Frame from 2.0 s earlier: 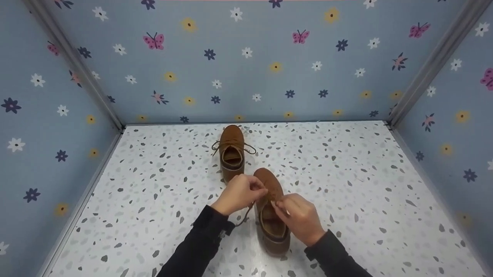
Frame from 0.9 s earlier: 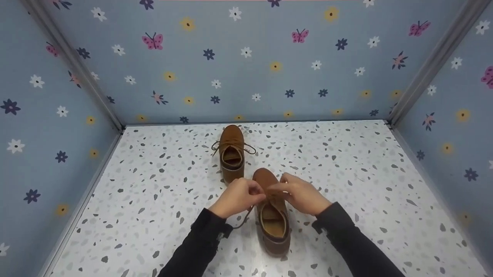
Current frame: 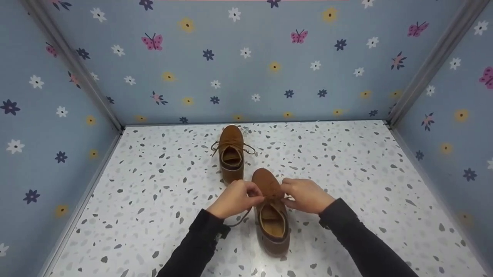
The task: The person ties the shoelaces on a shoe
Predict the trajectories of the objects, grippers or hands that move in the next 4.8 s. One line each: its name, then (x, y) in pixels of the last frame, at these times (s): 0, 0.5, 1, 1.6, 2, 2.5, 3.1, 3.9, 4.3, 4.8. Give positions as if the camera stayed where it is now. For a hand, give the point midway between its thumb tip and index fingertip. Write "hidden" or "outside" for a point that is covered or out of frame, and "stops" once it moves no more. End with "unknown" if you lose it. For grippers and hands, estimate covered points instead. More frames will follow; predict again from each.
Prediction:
left hand: (257, 196) (253, 198) (256, 199) (254, 198) (246, 201) (244, 202) (240, 199) (243, 203) stops
right hand: (278, 194) (311, 192) (274, 200) (285, 197) (299, 190) (308, 197) (303, 198) (302, 199) (300, 202) (299, 203)

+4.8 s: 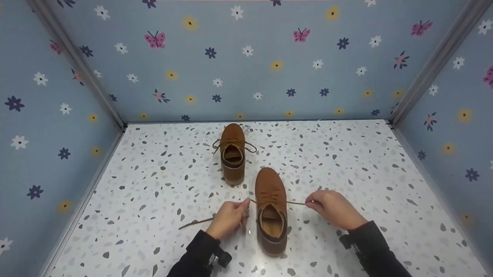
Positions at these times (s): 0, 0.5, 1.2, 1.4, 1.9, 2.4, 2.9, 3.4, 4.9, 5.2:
brown shoelace: (271, 202) (271, 202) (271, 202) (271, 201) (270, 201) (270, 200) (266, 200) (266, 199) (256, 199) (260, 194)
left hand: (244, 203) (245, 175) (249, 178) (248, 186) (247, 190) (248, 189) (250, 189) (251, 190) (255, 176) (253, 179)
right hand: (300, 201) (300, 202) (302, 205) (304, 205) (306, 194) (291, 176) (253, 167) (252, 171) (253, 200) (258, 195)

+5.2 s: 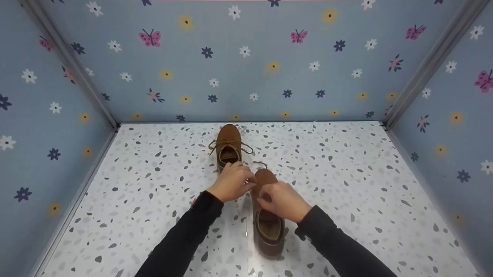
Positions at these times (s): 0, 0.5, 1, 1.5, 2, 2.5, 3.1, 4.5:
brown shoelace: (257, 195) (260, 196) (260, 199) (263, 200) (263, 203) (265, 204) (266, 201) (268, 200)
left hand: (250, 181) (246, 190) (250, 201) (251, 198) (255, 214) (261, 213) (257, 205) (254, 196)
right hand: (255, 196) (260, 192) (260, 194) (260, 194) (259, 194) (259, 194) (260, 194) (270, 198)

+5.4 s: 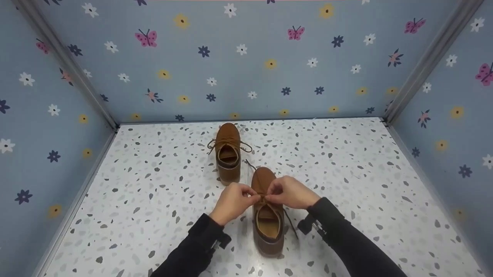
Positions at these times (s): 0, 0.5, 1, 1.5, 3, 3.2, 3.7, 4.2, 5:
left hand: (253, 194) (253, 196) (258, 202) (256, 189) (253, 194) (254, 194) (250, 193) (243, 200) (234, 196)
right hand: (263, 195) (266, 198) (265, 193) (266, 193) (261, 197) (262, 196) (269, 194) (272, 200) (282, 198)

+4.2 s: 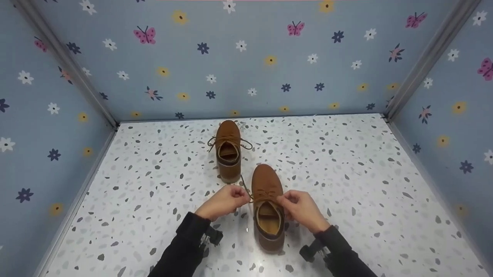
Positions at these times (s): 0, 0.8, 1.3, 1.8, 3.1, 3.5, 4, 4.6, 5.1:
left hand: (244, 197) (235, 193) (238, 193) (237, 193) (233, 197) (232, 194) (229, 198) (232, 198) (255, 215)
right hand: (273, 197) (282, 195) (277, 194) (282, 197) (290, 202) (293, 198) (293, 203) (293, 198) (280, 224)

